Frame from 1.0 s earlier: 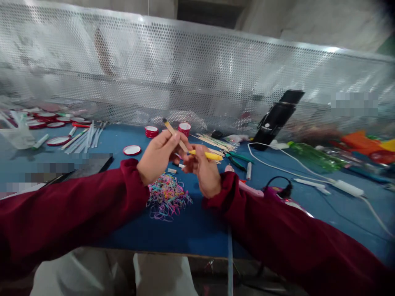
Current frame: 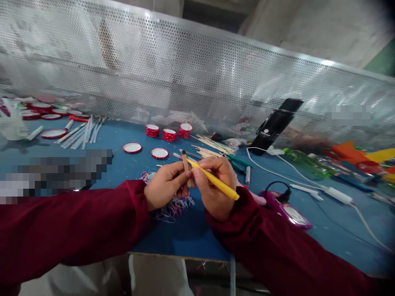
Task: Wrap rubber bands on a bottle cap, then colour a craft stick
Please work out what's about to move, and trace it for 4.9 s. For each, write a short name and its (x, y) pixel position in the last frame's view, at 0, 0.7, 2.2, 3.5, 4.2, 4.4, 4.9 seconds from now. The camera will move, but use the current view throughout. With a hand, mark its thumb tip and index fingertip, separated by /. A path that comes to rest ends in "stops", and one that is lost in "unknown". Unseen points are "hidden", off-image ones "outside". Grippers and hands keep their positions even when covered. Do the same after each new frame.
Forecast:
left hand: (199, 169)/(192, 181) (202, 179)/(192, 184) stops

